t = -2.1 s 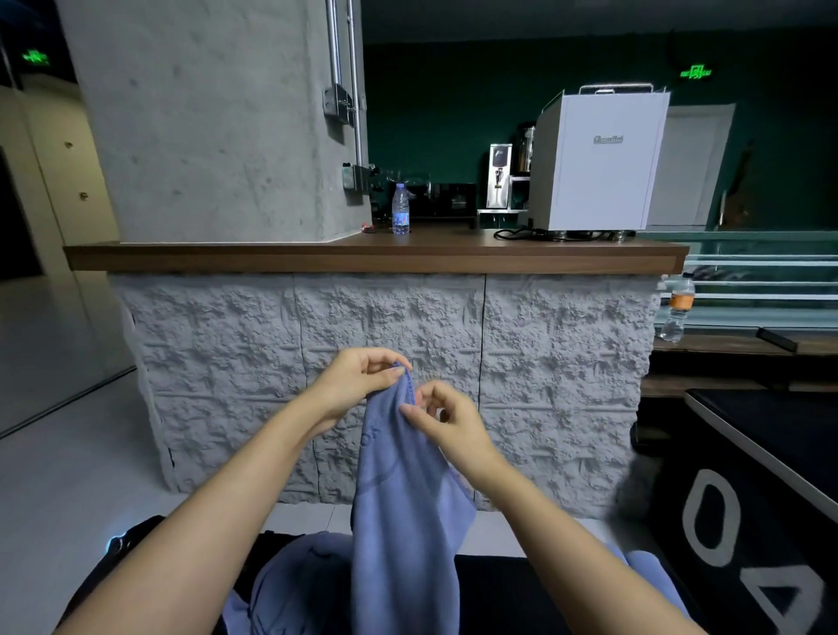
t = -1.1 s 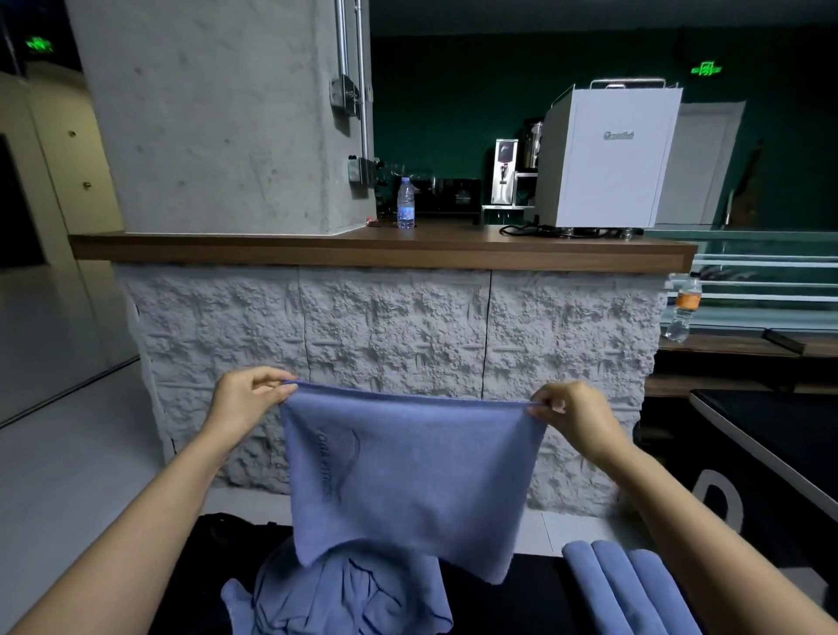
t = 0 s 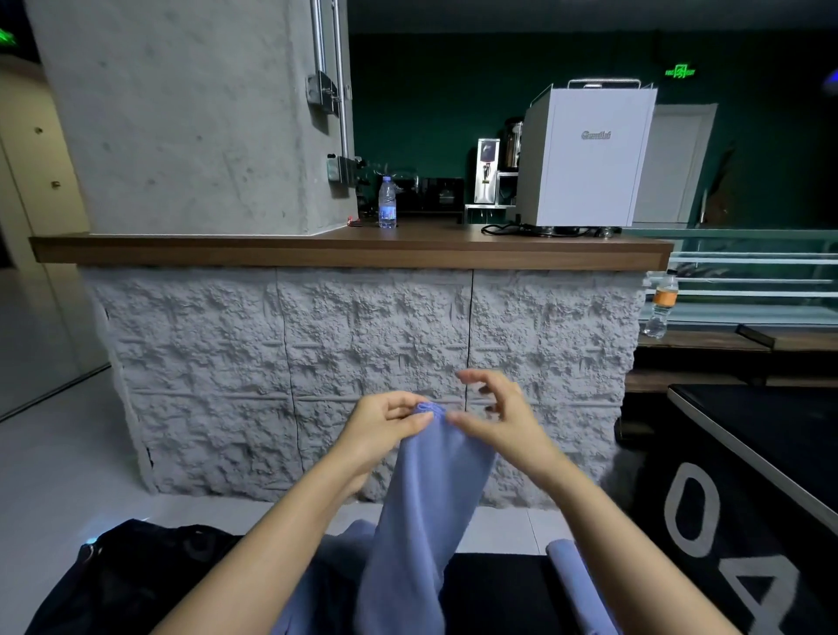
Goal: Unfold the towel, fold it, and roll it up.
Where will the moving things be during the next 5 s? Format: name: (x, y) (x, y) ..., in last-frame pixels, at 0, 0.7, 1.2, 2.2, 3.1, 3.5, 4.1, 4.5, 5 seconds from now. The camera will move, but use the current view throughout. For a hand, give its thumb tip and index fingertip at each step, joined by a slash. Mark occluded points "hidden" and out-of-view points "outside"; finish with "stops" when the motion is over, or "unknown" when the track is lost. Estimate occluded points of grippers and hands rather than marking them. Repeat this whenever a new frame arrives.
blue microfiber towel: (422, 517) (456, 485) (468, 554) (481, 589) (482, 593) (483, 588) (484, 593) (484, 593) (486, 599)
left hand: (429, 418)/(433, 405) (402, 426)/(404, 421) (420, 480)/(422, 475) (444, 620)/(445, 622) outside/(453, 617) (446, 612)/(446, 605) (452, 616)/(457, 617) (453, 633)/(459, 613) (451, 610)/(440, 601)
right hand: (448, 416)/(454, 378) (503, 431)/(511, 434) (512, 494)/(525, 491) outside/(530, 632) outside/(519, 634) (528, 634)/(535, 619) outside/(522, 634) outside/(520, 628) (528, 634)/(539, 626)

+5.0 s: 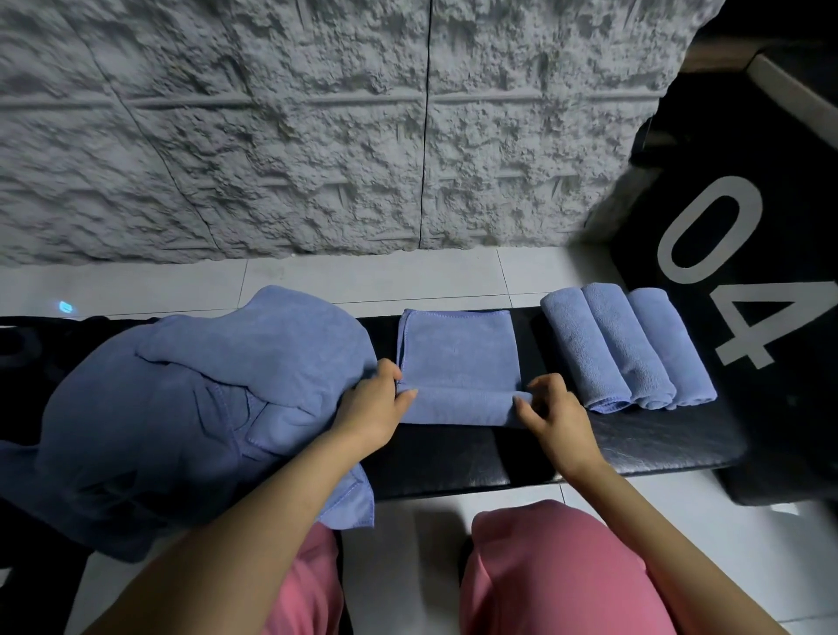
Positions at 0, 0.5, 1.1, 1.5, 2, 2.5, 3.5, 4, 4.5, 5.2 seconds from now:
blue microfiber towel: (460, 369) (459, 367) (460, 376) (458, 387) (465, 380) (483, 370) (550, 340) (562, 379) stops
blue microfiber towel: (268, 351) (268, 351) (268, 351) (268, 351) (268, 351) (268, 351) (268, 351) (279, 371) (275, 362) (388, 394)
left hand: (412, 387)/(396, 377) (437, 401)/(428, 378) (409, 385)/(397, 367) (410, 378)/(419, 372) (417, 390)/(420, 361) (457, 400)/(453, 348) (507, 401)/(491, 355) (221, 381)/(229, 342) (198, 289)/(187, 285) (271, 180)/(294, 141)
right hand: (514, 401)/(528, 391) (512, 426)/(507, 396) (522, 393)/(529, 369) (515, 383)/(517, 383) (520, 388)/(524, 351) (586, 367)/(597, 334) (564, 383)/(549, 353) (335, 379)/(328, 358) (285, 274)/(287, 296) (382, 106)/(362, 170)

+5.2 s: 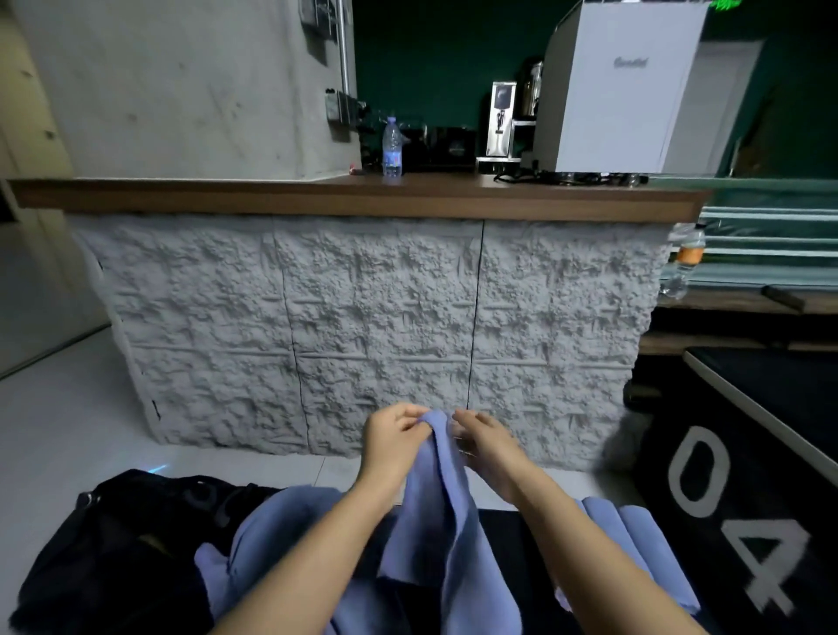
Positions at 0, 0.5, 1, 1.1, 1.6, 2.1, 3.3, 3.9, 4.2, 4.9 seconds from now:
blue microfiber towel: (443, 530) (393, 517) (405, 503) (415, 519) (426, 607) (378, 583) (424, 584) outside outside outside
left hand: (421, 429)/(434, 424) (421, 378)/(419, 385) (382, 380)/(365, 384) (406, 387)/(401, 392) (385, 423)/(383, 435) (361, 422)/(345, 415) (367, 528)/(354, 547) (416, 481)/(409, 527) (408, 497)/(408, 537) (420, 501)/(411, 529)
right hand: (453, 410)/(445, 427) (460, 430)/(459, 430) (462, 380)/(453, 382) (441, 383)/(430, 391) (446, 496)/(451, 485) (431, 445)/(422, 450) (501, 427)/(512, 444) (403, 482)/(414, 499) (414, 477)/(436, 497) (458, 488)/(443, 479)

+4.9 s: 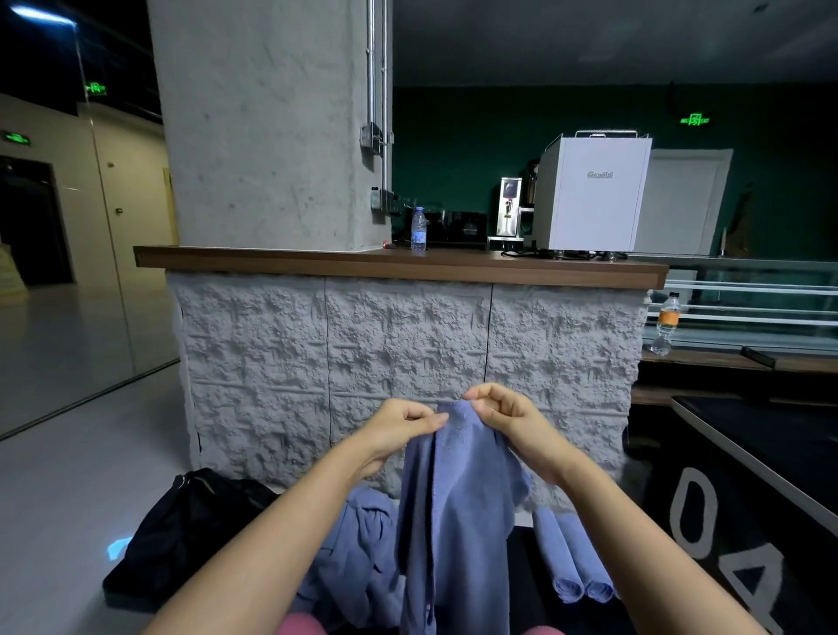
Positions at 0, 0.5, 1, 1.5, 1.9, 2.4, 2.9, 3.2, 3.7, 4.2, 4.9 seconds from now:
blue microfiber towel: (458, 511) (440, 514) (446, 511) (440, 475) (412, 510) (434, 521) (397, 503) (379, 485) (415, 446) (420, 474) (417, 502)
left hand: (450, 420)/(445, 431) (437, 425)/(434, 414) (428, 460)/(413, 470) (353, 425)/(357, 426) (400, 401)/(402, 401) (421, 403)/(431, 410) (389, 360)/(396, 367) (354, 337)/(363, 343) (320, 362)/(325, 368) (312, 397)/(314, 397) (425, 393)/(420, 394)
right hand: (471, 409)/(463, 404) (460, 414)/(469, 418) (464, 401)/(472, 408) (514, 402)/(521, 410) (445, 406)/(439, 404) (423, 405)/(429, 407) (417, 485)/(415, 481) (457, 527)/(484, 524) (520, 393)/(522, 381) (507, 389)/(520, 400) (434, 393)/(422, 391)

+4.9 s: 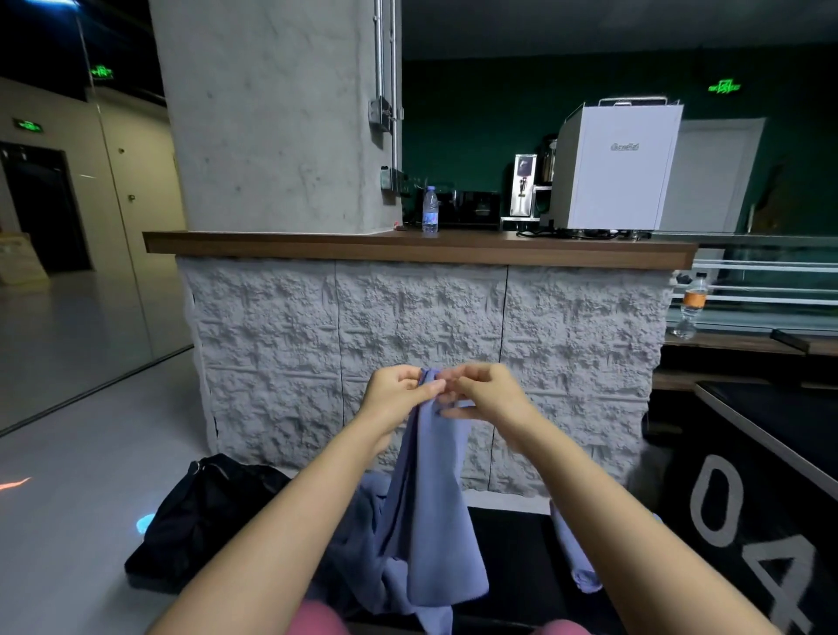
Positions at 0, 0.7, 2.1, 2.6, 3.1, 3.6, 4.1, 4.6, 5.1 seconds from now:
blue microfiber towel: (435, 498) (452, 425) (490, 525) stops
left hand: (441, 383)/(437, 383) (405, 366)/(411, 364) (457, 555)/(459, 549) (454, 552)/(456, 546) (461, 569)/(466, 553) (454, 550)/(454, 547) (463, 545)/(466, 543) (456, 543)/(457, 533) (460, 540)/(463, 536)
right hand: (452, 383)/(439, 381) (498, 374)/(497, 371) (530, 567)/(526, 565) (532, 566)/(526, 561) (540, 613)/(526, 581) (522, 563)/(525, 555) (518, 559)/(514, 558) (525, 559)/(522, 547) (530, 553)/(527, 549)

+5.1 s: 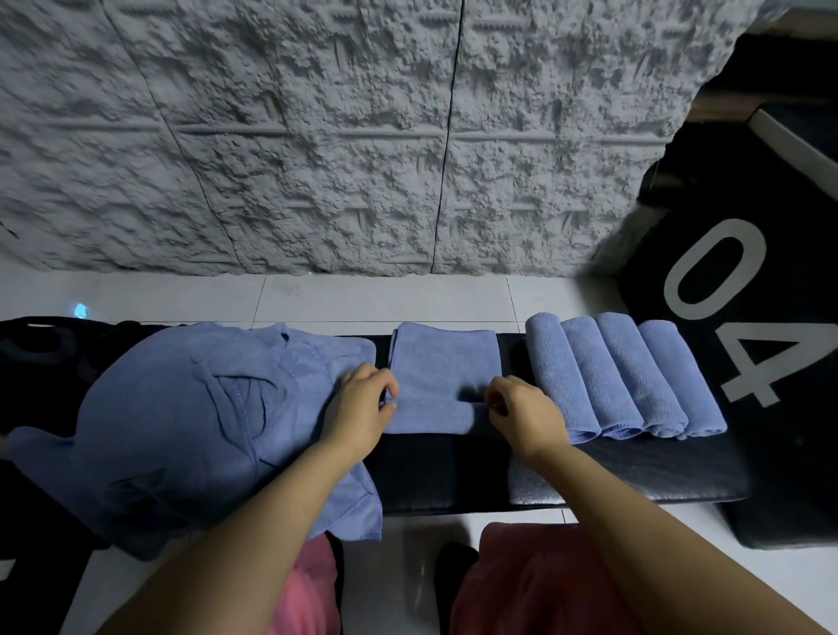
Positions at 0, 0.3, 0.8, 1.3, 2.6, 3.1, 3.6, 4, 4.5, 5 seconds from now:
blue microfiber towel: (443, 381) (444, 377) (443, 376) (444, 397) (520, 372) (514, 367) (506, 361) (499, 359) (522, 402) (522, 402)
blue microfiber towel: (230, 416) (230, 416) (230, 416) (230, 416) (230, 416) (230, 416) (251, 428) (249, 423) (221, 418) (300, 415)
left hand: (390, 400)/(395, 394) (412, 419)/(407, 387) (389, 393)/(373, 367) (398, 390)/(405, 391) (538, 416)/(520, 410) (445, 394)/(440, 371) (203, 416)/(237, 377) (212, 382)/(224, 369) (164, 266)/(140, 267) unknown
right hand: (496, 406)/(492, 401) (484, 418)/(483, 395) (496, 400)/(504, 374) (491, 393)/(493, 397) (554, 374)/(556, 344) (529, 386)/(517, 373) (513, 389)/(500, 382) (463, 398)/(449, 374) (229, 306)/(222, 322) outside/(332, 102)

